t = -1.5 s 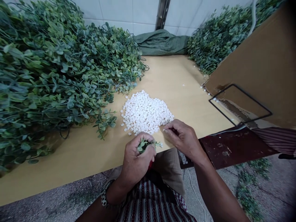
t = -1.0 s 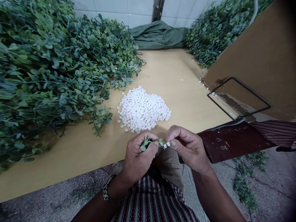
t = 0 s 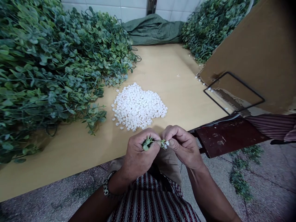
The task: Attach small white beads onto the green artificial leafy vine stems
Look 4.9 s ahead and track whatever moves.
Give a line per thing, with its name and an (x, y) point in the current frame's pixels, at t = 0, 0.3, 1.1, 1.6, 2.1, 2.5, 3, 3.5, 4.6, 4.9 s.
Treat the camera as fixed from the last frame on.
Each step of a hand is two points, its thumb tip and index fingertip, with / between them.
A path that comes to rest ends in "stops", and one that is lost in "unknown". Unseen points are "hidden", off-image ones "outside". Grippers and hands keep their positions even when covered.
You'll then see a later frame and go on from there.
green leafy sprig with white beads: (151, 142) (150, 140) (149, 142) (150, 142) (149, 143) (150, 143) (151, 142) (157, 148) (156, 141) (155, 142)
left hand: (157, 142)/(160, 148) (158, 140)/(160, 145) (158, 142)/(160, 146) (158, 142)/(161, 147) (158, 142)/(161, 148) (159, 141)/(163, 146) (159, 140)/(162, 146) (163, 146)/(159, 142) (152, 132)/(155, 139) (153, 132)/(156, 138)
right hand: (166, 140)/(166, 144) (166, 138)/(165, 142) (165, 139)/(165, 142) (166, 139)/(165, 143) (165, 139)/(164, 142) (165, 139)/(164, 142) (165, 138)/(163, 141) (162, 142)/(161, 146) (163, 115)/(161, 117) (166, 117)/(164, 120)

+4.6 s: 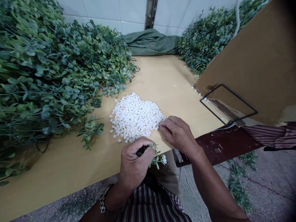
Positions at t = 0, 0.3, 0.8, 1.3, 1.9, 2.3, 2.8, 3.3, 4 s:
green leafy sprig with white beads: (156, 157) (156, 157) (156, 158) (158, 159) (163, 166) (164, 167) (164, 170) (163, 174) (162, 173)
small white bead: hidden hidden hidden (168, 145) (170, 157) (169, 159) (168, 162) stops
left hand: (152, 147)/(155, 154) (153, 147)/(156, 153) (153, 148)/(156, 154) (156, 148)/(159, 153) (163, 155)/(166, 162) (163, 156)/(166, 165) (160, 158)/(165, 167) stops
right hand: (163, 126)/(161, 128) (166, 129)/(164, 132) (166, 135)/(160, 136) (170, 144)/(168, 147) (170, 157)/(171, 157) (170, 159)/(170, 160) (169, 161)/(168, 162) (167, 162)/(167, 162) (166, 161)/(166, 161)

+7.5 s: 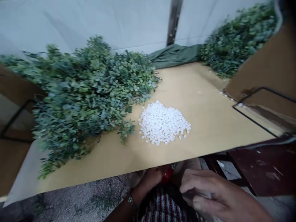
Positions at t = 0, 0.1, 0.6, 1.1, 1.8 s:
green leafy vine sprig: (125, 129) (125, 129) (126, 130) (127, 141) (127, 151)
left hand: (171, 164)/(176, 167) (173, 182)/(178, 182) (115, 145)/(121, 136) (104, 140)/(112, 130) (109, 139)/(119, 135)
right hand: (188, 200)/(181, 195) (178, 170)/(173, 171) (129, 124)/(130, 129) (139, 132)/(140, 136) (125, 120)/(123, 120)

